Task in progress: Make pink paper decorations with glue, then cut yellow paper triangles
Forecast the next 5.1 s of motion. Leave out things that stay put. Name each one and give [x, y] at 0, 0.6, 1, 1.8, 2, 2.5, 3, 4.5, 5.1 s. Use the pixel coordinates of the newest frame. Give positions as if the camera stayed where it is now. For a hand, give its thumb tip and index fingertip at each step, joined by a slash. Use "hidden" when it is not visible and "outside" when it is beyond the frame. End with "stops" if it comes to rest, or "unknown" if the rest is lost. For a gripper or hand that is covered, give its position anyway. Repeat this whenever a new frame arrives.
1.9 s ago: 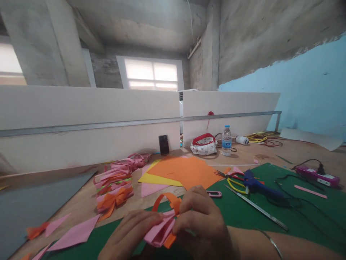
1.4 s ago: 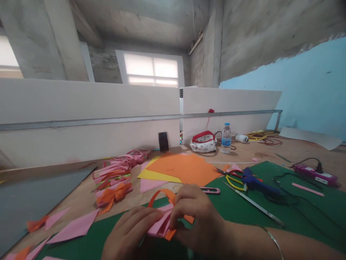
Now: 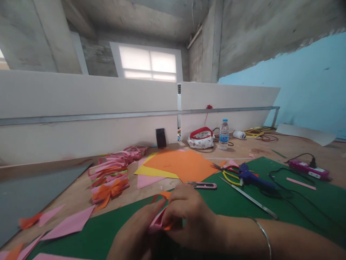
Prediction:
pink and orange folded paper decoration: [159, 218] [156, 213] [154, 214] [155, 216] [157, 216] [162, 210] hidden [164, 225] [171, 238]
left hand: [167, 229]/[169, 209] [150, 226]/[160, 205] [148, 228]/[154, 200] [148, 232]/[157, 203] [144, 231]/[155, 204] [152, 235]/[167, 210] unknown
right hand: [162, 221]/[166, 229] [161, 227]/[157, 226] [164, 221]/[159, 224] [162, 226]/[172, 207] [165, 226]/[174, 208] [161, 240]/[158, 203] [163, 219]/[165, 216] [173, 201]/[163, 196] [169, 199]/[171, 208]

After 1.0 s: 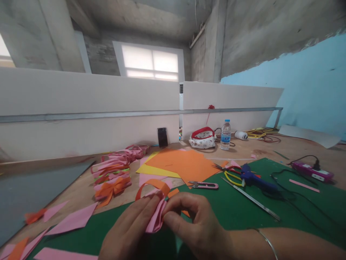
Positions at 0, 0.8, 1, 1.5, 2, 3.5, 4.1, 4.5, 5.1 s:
pink and orange folded paper decoration: [157, 212] [158, 214] [160, 214] [164, 208] hidden [167, 223] [173, 236] [165, 218] [154, 187]
left hand: [150, 226]/[157, 198] [150, 230]/[159, 202] [147, 229]/[158, 202] [154, 232]/[169, 208] unknown
right hand: [167, 219]/[162, 222] [165, 224]/[175, 206] [167, 224]/[176, 207] [163, 238]/[160, 202] [165, 217]/[168, 214] [176, 200]/[166, 194] [171, 198]/[173, 207] [180, 184]/[194, 199] [170, 197]/[175, 193]

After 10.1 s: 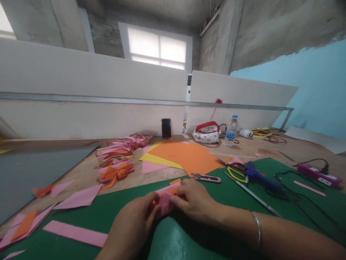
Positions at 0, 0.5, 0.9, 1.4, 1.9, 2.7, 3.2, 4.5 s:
pink and orange folded paper decoration: [167, 198] [165, 200] [167, 205] [167, 206] [166, 206] [172, 199] [170, 200] [162, 189]
left hand: [156, 204]/[158, 209] [162, 199]/[161, 209] [161, 202]/[161, 208] [159, 198]/[160, 207] [162, 196]/[160, 206] [170, 201]/[162, 210] [168, 207]/[165, 200] [158, 195]/[151, 175]
right hand: [172, 198]/[178, 207] [170, 201]/[174, 212] [170, 201]/[175, 208] [171, 198]/[176, 204] [173, 203]/[178, 197] [176, 208]/[172, 186] [178, 205]/[181, 195] [170, 204]/[167, 193]

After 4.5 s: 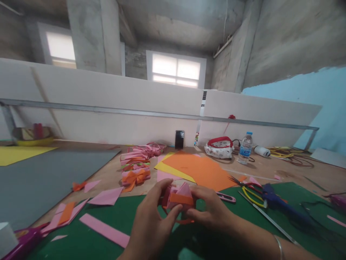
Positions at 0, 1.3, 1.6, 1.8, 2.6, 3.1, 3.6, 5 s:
pink and orange folded paper decoration: [180, 198] hidden [178, 193] [189, 199] [189, 202] [190, 204] [189, 205] hidden
right hand: [186, 215]/[183, 203] [203, 180]/[220, 194] [197, 200]/[199, 182] [190, 208]/[191, 179] [204, 189]/[195, 182] [207, 195]/[202, 197] [207, 196]/[200, 199] [242, 168]/[251, 176]

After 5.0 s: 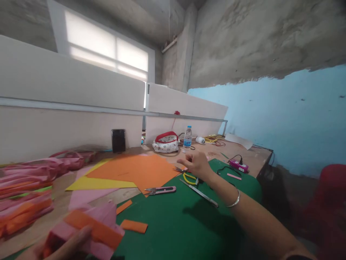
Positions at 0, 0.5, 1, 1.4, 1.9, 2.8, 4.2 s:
pink and orange folded paper decoration: hidden hidden hidden [83, 241] [77, 245] [85, 249] [91, 254]
scissors with red and yellow handles: [188, 176] [188, 176] [185, 176] [183, 174] [116, 256] [123, 259] outside
blue hot glue gun: hidden [205, 166] [213, 178] stops
right hand: [178, 159]/[186, 165] [202, 174]/[201, 170] [188, 177]/[188, 173] [184, 179]/[183, 173] outside outside outside/[135, 255]

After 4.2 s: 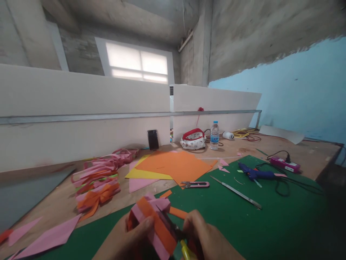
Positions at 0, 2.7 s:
pink and orange folded paper decoration: [153, 224] [157, 230]
left hand: [157, 213]/[162, 196] [159, 226]/[168, 204]

